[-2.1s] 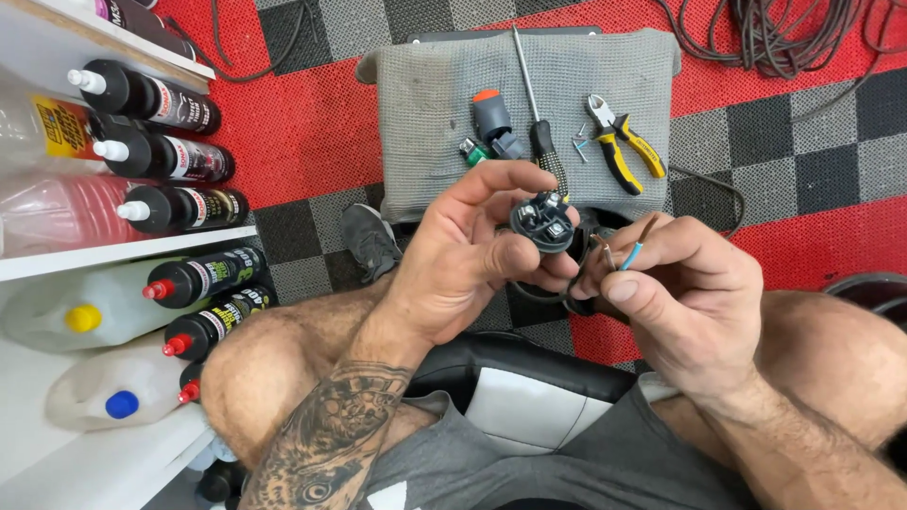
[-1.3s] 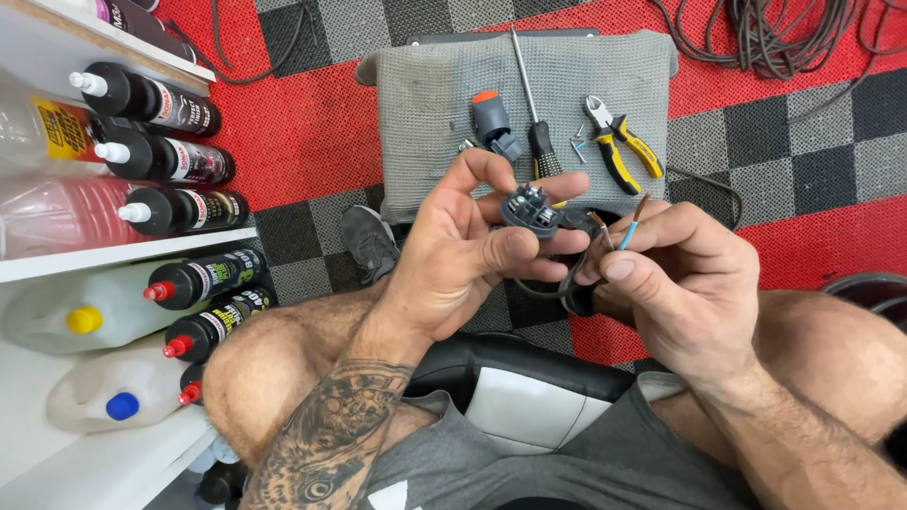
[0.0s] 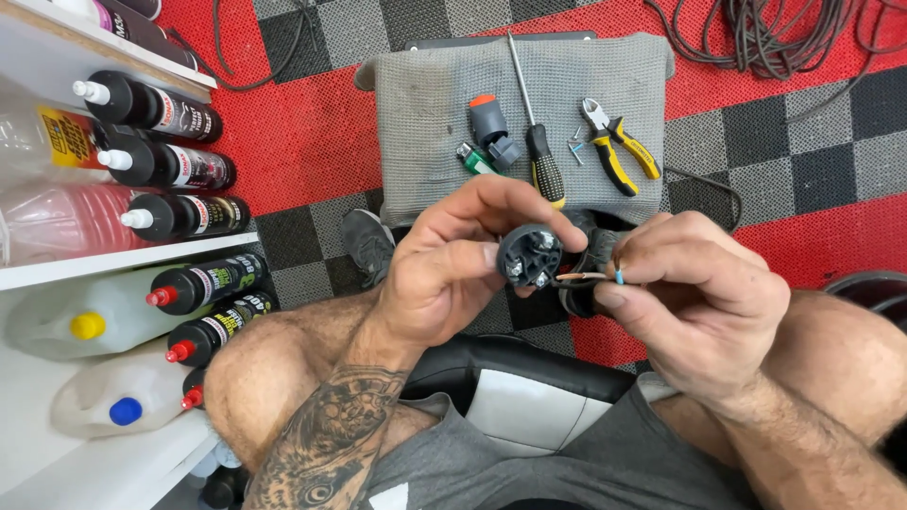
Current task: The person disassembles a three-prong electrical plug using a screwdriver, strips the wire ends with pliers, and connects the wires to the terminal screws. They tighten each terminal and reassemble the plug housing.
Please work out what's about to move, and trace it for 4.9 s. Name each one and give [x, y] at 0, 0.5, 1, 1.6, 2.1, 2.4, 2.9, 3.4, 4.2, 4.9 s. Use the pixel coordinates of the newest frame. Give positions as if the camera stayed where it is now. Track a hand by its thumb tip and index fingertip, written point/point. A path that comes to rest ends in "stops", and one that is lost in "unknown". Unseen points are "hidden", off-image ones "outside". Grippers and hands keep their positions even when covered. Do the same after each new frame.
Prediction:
round dark plug insert with screw terminals: [530, 256] [531, 269] [521, 266] [530, 264] [533, 265] [533, 264] [534, 262] [535, 262] [534, 259] [488, 244]
black cable with stripped blue and brown wires: [612, 278] [617, 291] [610, 297] [599, 273] [598, 272] [600, 269] [600, 268] [598, 267] [595, 261] [581, 255]
left hand: [505, 249]/[549, 208] [508, 246]/[562, 236] [505, 207]/[553, 248] [511, 209]/[555, 252] [515, 210]/[558, 254] [514, 210]/[556, 251] [512, 210]/[557, 248] [515, 208]/[556, 248] [513, 209]/[553, 241] [543, 232]/[536, 260]
right hand: [604, 289]/[625, 272] [608, 309]/[632, 294] [604, 307]/[627, 289] [593, 281]/[619, 269] [586, 278]/[614, 265] [587, 274]/[615, 266] [589, 273]/[614, 265] [589, 273]/[612, 265] [589, 268]/[610, 263] [587, 264]/[601, 251]

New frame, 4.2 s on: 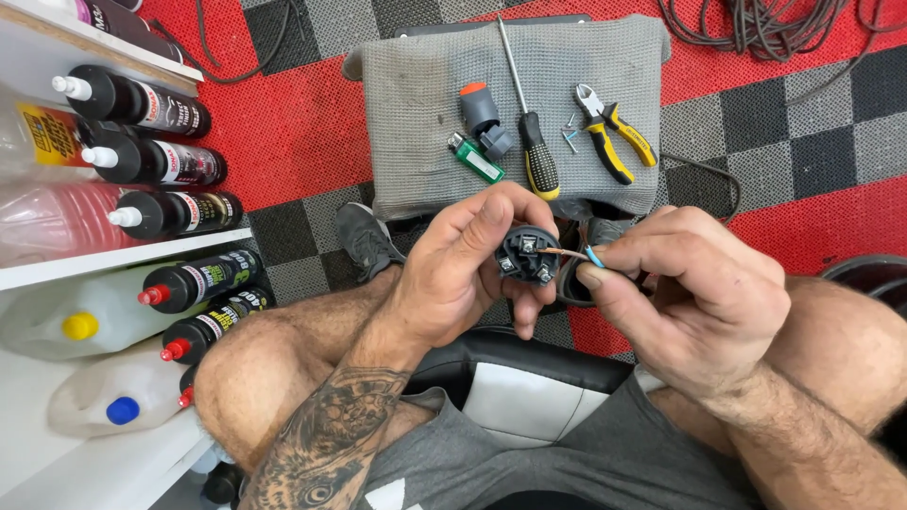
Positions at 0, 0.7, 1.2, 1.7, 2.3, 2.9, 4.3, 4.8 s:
round dark plug insert with screw terminals: [529, 255] [480, 240] [477, 235] [482, 230] [454, 215] [488, 259] [501, 269] [470, 217]
black cable with stripped blue and brown wires: [591, 256] [577, 250] [585, 227] [581, 220] [575, 232] [571, 251] [585, 215] [596, 209]
left hand: [505, 204]/[548, 236] [537, 227]/[530, 255] [544, 244]/[534, 251] [546, 241]/[532, 242] [523, 204]/[512, 208] [549, 247]/[545, 251] [550, 223]/[560, 256] [532, 212]/[521, 216]
right hand: [586, 263]/[607, 258] [583, 259]/[597, 246] [592, 234]/[602, 228] [591, 226]/[599, 222] [584, 238]/[595, 237] [579, 239]/[589, 251] [584, 222]/[602, 220] [600, 214]/[603, 218]

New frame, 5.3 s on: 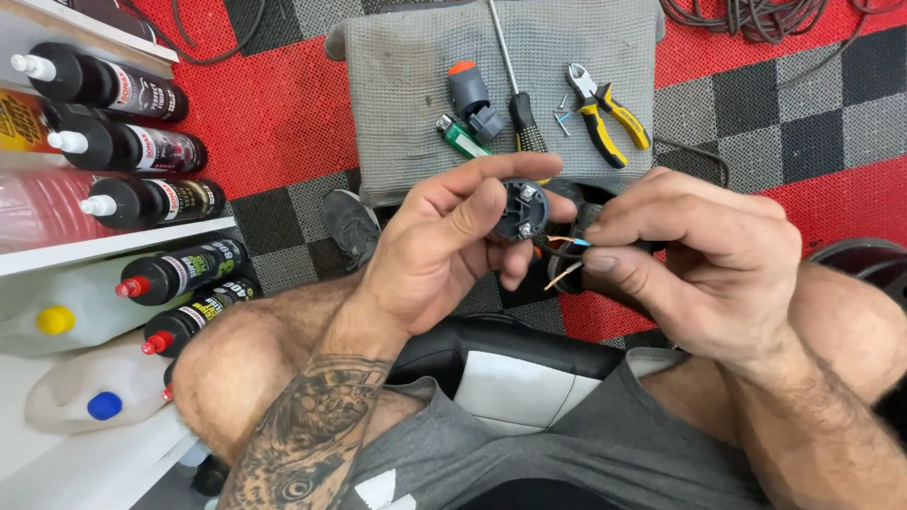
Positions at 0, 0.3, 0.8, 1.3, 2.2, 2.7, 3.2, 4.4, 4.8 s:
round dark plug insert with screw terminals: [519, 210] [526, 187] [536, 181] [548, 210] [560, 227] [559, 224] [559, 220] [563, 222] [486, 216]
black cable with stripped blue and brown wires: [581, 248] [602, 224] [607, 218] [612, 237] [609, 245] [608, 242] [608, 240] [613, 237] [578, 251]
left hand: [499, 193]/[551, 165] [505, 207]/[552, 163] [512, 202]/[555, 177] [522, 230]/[574, 182] [534, 238]/[586, 204] [534, 234]/[584, 199] [534, 232]/[583, 197] [538, 240]/[587, 193] [545, 245]/[524, 225]
right hand: [585, 259]/[598, 242] [606, 233]/[618, 214] [614, 230]/[628, 206] [616, 250]/[633, 226] [614, 262]/[628, 240] [614, 258]/[626, 240] [614, 255]/[624, 238] [633, 238]/[623, 224] [589, 261]/[592, 246]

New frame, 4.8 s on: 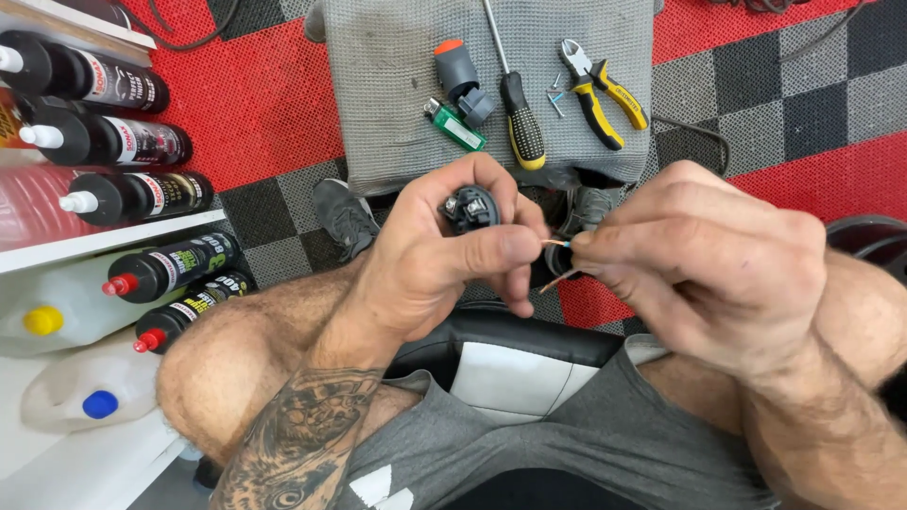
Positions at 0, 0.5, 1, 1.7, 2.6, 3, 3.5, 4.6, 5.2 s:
round dark plug insert with screw terminals: [471, 211] [480, 253] [468, 194] [523, 205] [532, 205] [534, 205] [542, 213] stops
black cable with stripped blue and brown wires: [570, 248] [572, 246] [585, 226] [578, 229] [580, 219] [578, 218] [575, 222] [570, 216] [564, 220]
left hand: [534, 242]/[512, 220] [545, 241]/[521, 247] [531, 230]/[496, 176] [518, 203]/[527, 179] [533, 214]/[522, 181] [538, 218]/[523, 183] [543, 225]/[535, 187] [533, 211]/[537, 175] [524, 207]/[529, 199]
right hand: [581, 258]/[585, 242] [584, 246]/[576, 230] [597, 234]/[583, 213] [581, 244]/[598, 224] [577, 220]/[597, 217] [576, 222]/[595, 217] [579, 234]/[597, 224] [580, 212]/[589, 208] [576, 215]/[582, 208]

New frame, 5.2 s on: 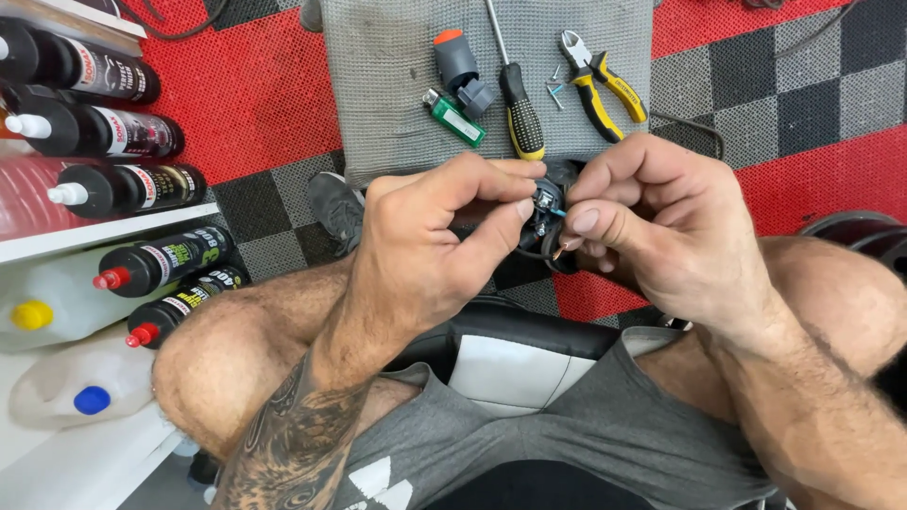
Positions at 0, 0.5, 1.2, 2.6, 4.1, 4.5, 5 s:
round dark plug insert with screw terminals: [544, 207] [546, 220] [538, 259] [560, 213] [548, 237] [562, 269] [554, 275]
black cable with stripped blue and brown wires: [563, 215] [567, 220] [563, 252] [577, 226] [575, 237] [579, 283] [579, 295]
left hand: [523, 201]/[529, 194] [524, 212]/[541, 192] [536, 242]/[531, 230] [552, 266]/[550, 211] [563, 262]/[566, 203] [566, 297]/[585, 244] [552, 305]/[577, 249]
right hand: [575, 210]/[581, 203] [570, 218]/[584, 202] [579, 262]/[575, 251] [599, 237]/[600, 227] [603, 247]/[588, 229] [603, 294]/[600, 275] [597, 303]/[601, 289]

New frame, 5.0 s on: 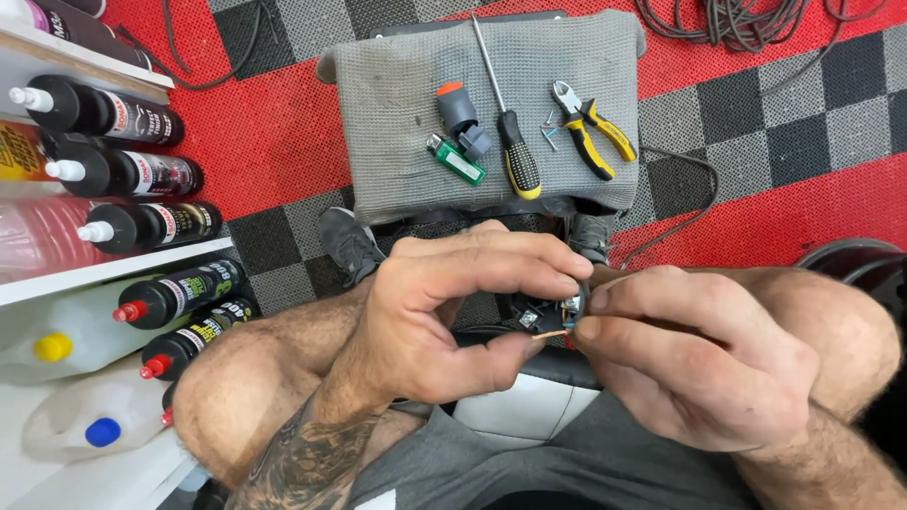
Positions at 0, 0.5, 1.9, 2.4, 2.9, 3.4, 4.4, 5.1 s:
round dark plug insert with screw terminals: [546, 310] [550, 302] [572, 318] [571, 317] [559, 301] [567, 297] [551, 264] [553, 272]
black cable with stripped blue and brown wires: [570, 329] [579, 311] [604, 330] [605, 326] [587, 308] [584, 302] [577, 276] [570, 268]
left hand: [545, 338]/[565, 287] [563, 324]/[567, 279] [576, 338]/[583, 298] [573, 338]/[583, 297] [563, 305]/[577, 280] [557, 295]/[584, 272] [562, 287]/[563, 215] [536, 268]/[573, 239]
right hand: [586, 336]/[589, 323] [592, 332]/[605, 310] [597, 351]/[618, 334] [591, 345]/[612, 333] [605, 333]/[617, 300] [589, 325]/[611, 243] [581, 297]/[640, 227] [583, 273]/[598, 225]

